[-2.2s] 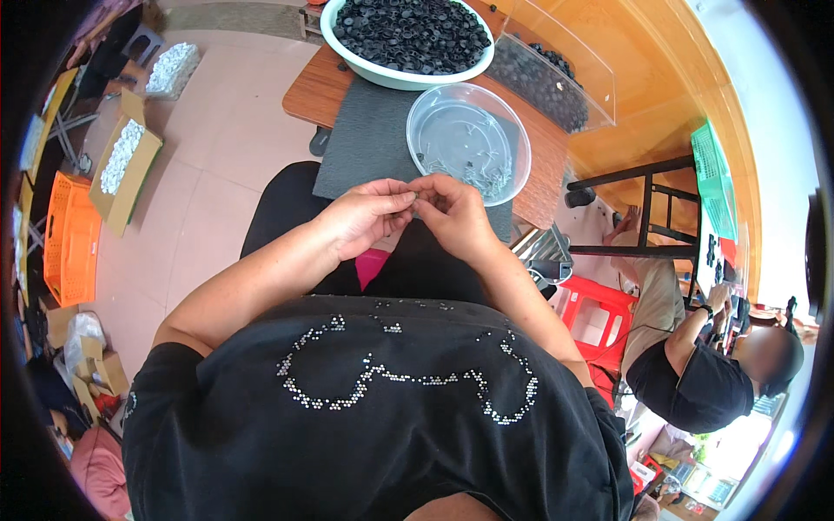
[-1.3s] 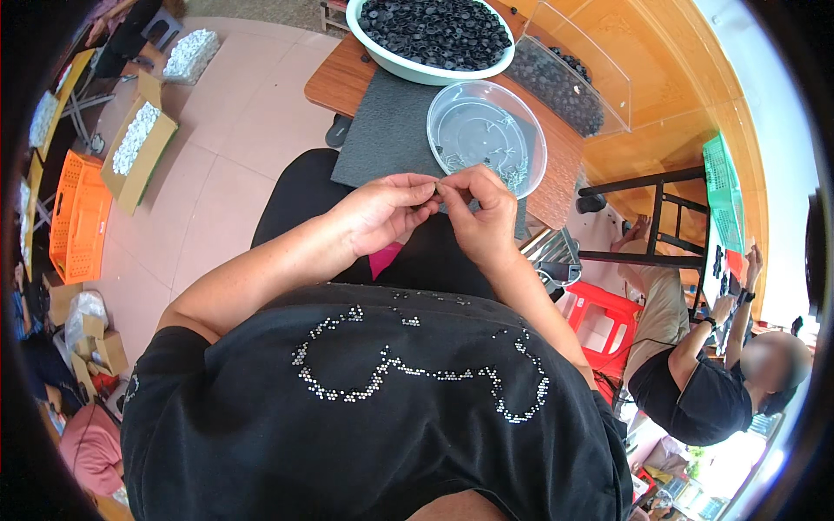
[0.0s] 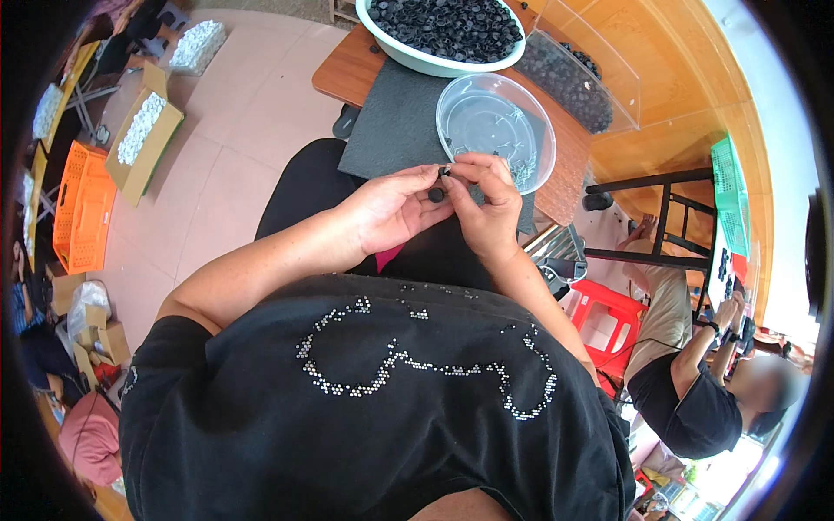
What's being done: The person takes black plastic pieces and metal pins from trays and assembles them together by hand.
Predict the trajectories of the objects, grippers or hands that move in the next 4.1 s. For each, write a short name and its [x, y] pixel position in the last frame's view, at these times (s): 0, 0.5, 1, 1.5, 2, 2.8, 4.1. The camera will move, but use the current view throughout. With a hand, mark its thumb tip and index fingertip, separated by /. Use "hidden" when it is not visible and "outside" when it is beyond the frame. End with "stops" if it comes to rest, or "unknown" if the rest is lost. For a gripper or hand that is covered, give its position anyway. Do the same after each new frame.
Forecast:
round black plastic cap: [437, 194] [424, 176] [424, 175] [428, 180] [434, 182] stops
left hand: [432, 162]/[452, 167] [419, 162]/[443, 149] [420, 171]/[442, 144] [424, 170]/[444, 150] [426, 169]/[448, 167] [432, 175]/[451, 160] [434, 184]/[446, 159]
right hand: [454, 179]/[458, 162] [462, 178]/[466, 169] [440, 186]/[446, 175] [440, 187]/[447, 179] [444, 189]/[455, 184] [454, 190]/[462, 185] [441, 187]/[440, 173]

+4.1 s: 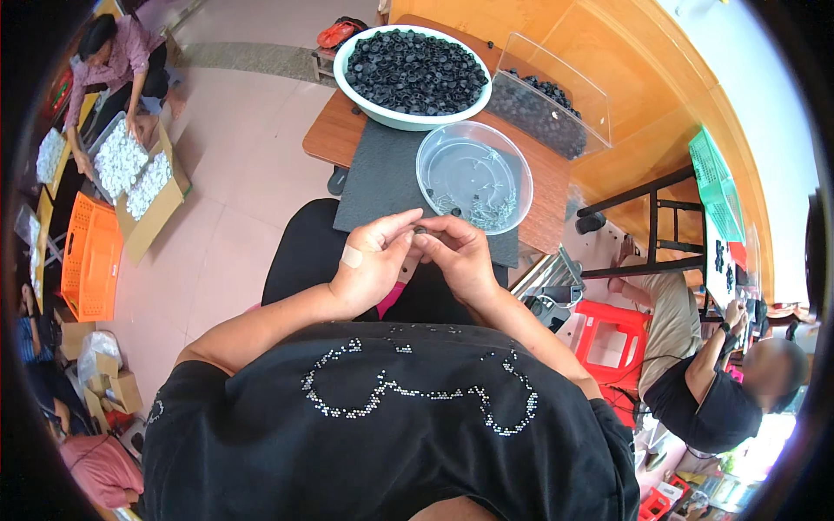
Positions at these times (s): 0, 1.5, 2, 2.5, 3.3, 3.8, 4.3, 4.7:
round black plastic cap: [420, 231] hidden [419, 226] [407, 221] [407, 215] [415, 222] stops
small black insert with metal pin: [430, 193] [430, 193] [430, 193] [430, 193] [430, 201] [427, 214] [426, 220] [436, 218]
left hand: [414, 233]/[423, 210] [422, 231]/[432, 228] [413, 221]/[422, 220] [405, 215]/[410, 214] [406, 200]/[418, 204] [412, 211]/[425, 212] stops
right hand: [422, 235]/[420, 223] [457, 203]/[468, 196] [448, 194]/[445, 187] [453, 182]/[449, 180] [435, 197]/[435, 193] [432, 216]/[430, 209] [434, 220]/[433, 219] [430, 230]/[430, 219]

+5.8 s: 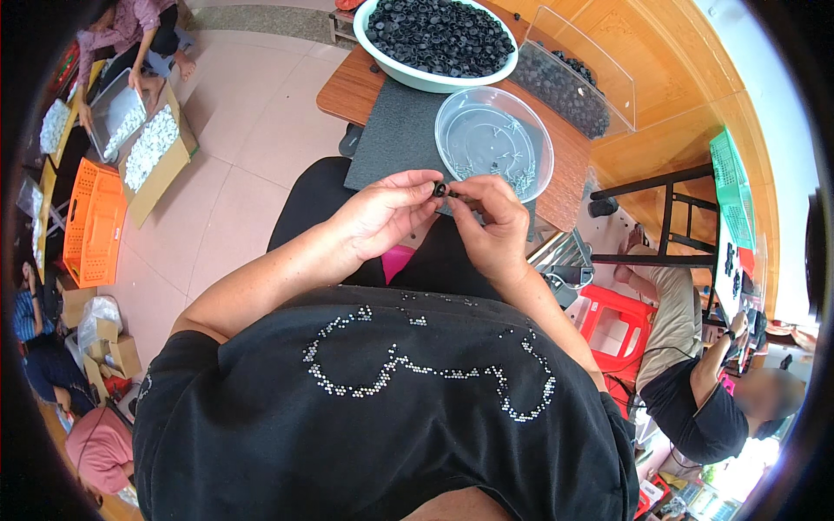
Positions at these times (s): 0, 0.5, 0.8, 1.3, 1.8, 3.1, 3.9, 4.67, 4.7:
left hand: [429, 181]/[441, 173] [432, 182]/[446, 175] [434, 182]/[448, 172] [438, 186]/[455, 172] [444, 189]/[460, 173] [440, 206]/[457, 180] [427, 206]/[441, 177] [392, 194]/[404, 167] [388, 197]/[400, 172]
right hand: [459, 199]/[457, 185] [455, 198]/[462, 188] [458, 198]/[464, 191] [460, 199]/[468, 194] [460, 200]/[470, 193] [445, 198]/[445, 191] [432, 198]/[436, 194] [524, 124]/[524, 121] [498, 151]/[497, 149]

